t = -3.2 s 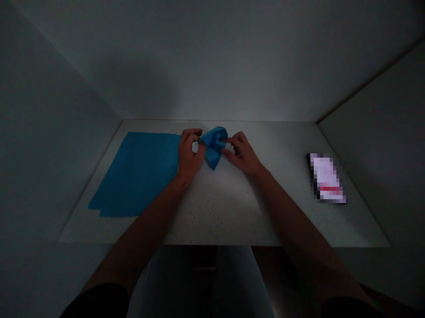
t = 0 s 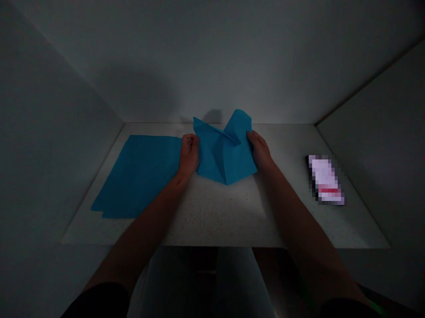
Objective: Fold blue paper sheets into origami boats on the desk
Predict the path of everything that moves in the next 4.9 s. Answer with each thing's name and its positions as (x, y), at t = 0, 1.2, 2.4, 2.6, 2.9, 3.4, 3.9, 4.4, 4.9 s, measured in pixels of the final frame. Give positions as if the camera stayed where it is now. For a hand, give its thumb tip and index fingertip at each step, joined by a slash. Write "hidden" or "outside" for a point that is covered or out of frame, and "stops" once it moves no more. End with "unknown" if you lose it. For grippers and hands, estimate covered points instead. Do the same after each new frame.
blue paper sheet: (225, 152) (226, 141) (221, 160) (222, 160) (224, 173) stops
left hand: (197, 136)/(196, 139) (187, 133)/(187, 137) (221, 163)/(218, 148) (223, 179)/(228, 159) (224, 168)/(225, 152) (222, 162)/(214, 144) stops
right hand: (247, 131)/(240, 136) (263, 125)/(251, 128) (233, 150)/(230, 142) (234, 150)/(231, 141) (233, 159)/(229, 150) (229, 168)/(226, 153) (250, 219)/(239, 199) (223, 158)/(220, 145) (233, 153)/(237, 138)

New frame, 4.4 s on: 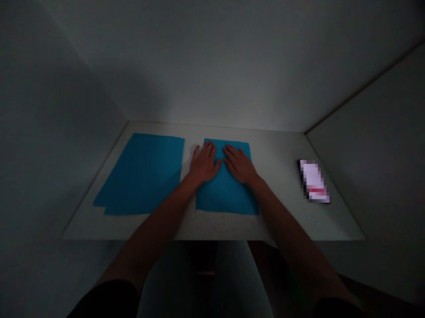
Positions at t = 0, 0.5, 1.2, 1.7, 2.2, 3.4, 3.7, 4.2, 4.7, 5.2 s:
blue paper sheet: (227, 176) (226, 176) (227, 176) (222, 178) (220, 187) (150, 170) stops
left hand: (221, 160)/(218, 144) (222, 161)/(216, 144) (229, 174)/(230, 157) (215, 161)/(203, 151) (214, 169)/(200, 156) (163, 165)/(151, 151) (169, 168)/(156, 153) (135, 167)/(113, 159) unknown
right hand: (224, 159)/(221, 147) (233, 155)/(236, 141) (240, 152)/(235, 145) (245, 147)/(241, 144) (244, 147)/(241, 144) (245, 146)/(243, 144) (244, 146)/(242, 146) stops

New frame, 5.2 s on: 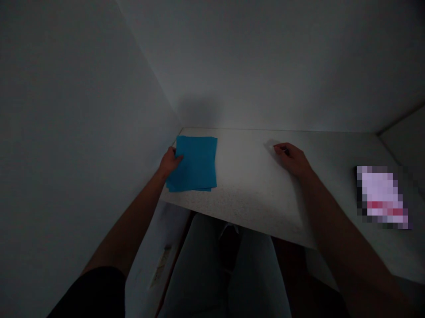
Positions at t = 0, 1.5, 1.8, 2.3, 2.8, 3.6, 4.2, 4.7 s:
blue paper sheet: (195, 163) (251, 151) (254, 152) (262, 158) (268, 152) (257, 154) (255, 154) (255, 158)
left hand: (182, 157)/(177, 152) (237, 140)/(236, 140) (235, 139)/(233, 138) (241, 148)/(237, 145) (242, 146)/(238, 148) (245, 160)/(248, 151) (252, 171)/(251, 163) (254, 179)/(250, 175)
right hand: (274, 148)/(274, 149) (271, 151)/(275, 137) (275, 147)/(279, 137) (285, 144)/(288, 142) (300, 138)/(299, 133) (259, 180)/(256, 171) (268, 161)/(270, 162) (268, 159)/(266, 157)

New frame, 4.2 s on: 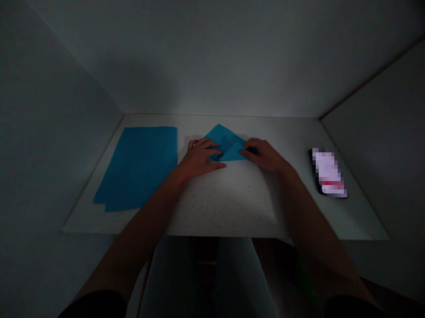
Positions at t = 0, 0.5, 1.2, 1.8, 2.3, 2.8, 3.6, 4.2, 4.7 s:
blue paper sheet: (224, 145) (225, 149) (227, 149) (226, 148) (224, 156) (224, 156) (225, 159) (225, 158) (227, 150)
left hand: (223, 166)/(221, 155) (226, 174)/(221, 170) (210, 168)/(220, 144) (208, 164)/(218, 144) (218, 159)/(216, 150) (222, 170)/(222, 152) (217, 158)/(217, 142) (207, 153)/(205, 148) (201, 150)/(197, 144)
right hand: (239, 152)/(241, 152) (239, 149)/(235, 147) (236, 164)/(236, 145) (236, 157)/(236, 145) (225, 169)/(223, 148) (231, 159)/(235, 141) (233, 160)/(237, 150) (240, 153)/(243, 151) (248, 141)/(250, 139)

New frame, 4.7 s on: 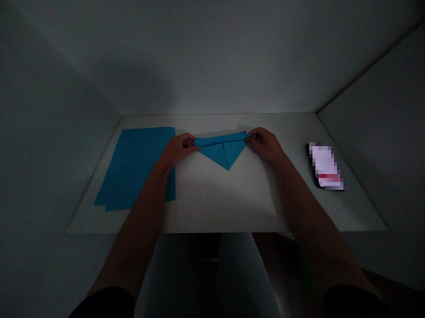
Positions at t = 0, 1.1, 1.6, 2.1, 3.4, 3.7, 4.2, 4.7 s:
blue paper sheet: (224, 148) (225, 145) (228, 145) (222, 134) (220, 144) stops
left hand: (199, 149)/(195, 143) (197, 144)/(203, 139) (201, 143)/(199, 140) (200, 137)/(191, 144) (207, 156)/(205, 144) (208, 155)/(208, 145) (203, 154)/(209, 142) (200, 144)/(206, 138)
right hand: (246, 139)/(247, 137) (248, 140)/(245, 136) (246, 142)/(243, 136) (247, 134)/(252, 139) (240, 149)/(240, 144) (240, 158)/(239, 145) (237, 159)/(234, 145) (235, 162)/(232, 145)

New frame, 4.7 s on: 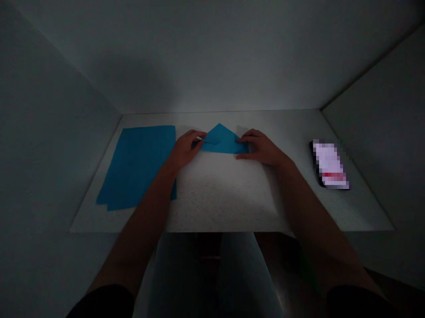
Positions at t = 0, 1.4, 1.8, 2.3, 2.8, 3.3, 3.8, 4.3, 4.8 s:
blue paper sheet: (221, 141) (220, 147) (220, 146) (220, 146) (225, 140) (227, 152) stops
left hand: (201, 142)/(207, 136) (205, 147)/(199, 142) (206, 150)/(197, 142) (207, 151)/(201, 145) (202, 145)/(203, 134) (202, 149)/(205, 148) (208, 152)/(203, 144) (207, 148)/(206, 140) (197, 145)/(208, 142)
right hand: (236, 160)/(233, 143) (240, 146)/(238, 142) (239, 148)/(240, 144) (239, 149)/(240, 145) (244, 143)/(245, 139) (248, 145)/(245, 145) (240, 148)/(239, 140) (238, 152)/(239, 142) (238, 151)/(238, 141)

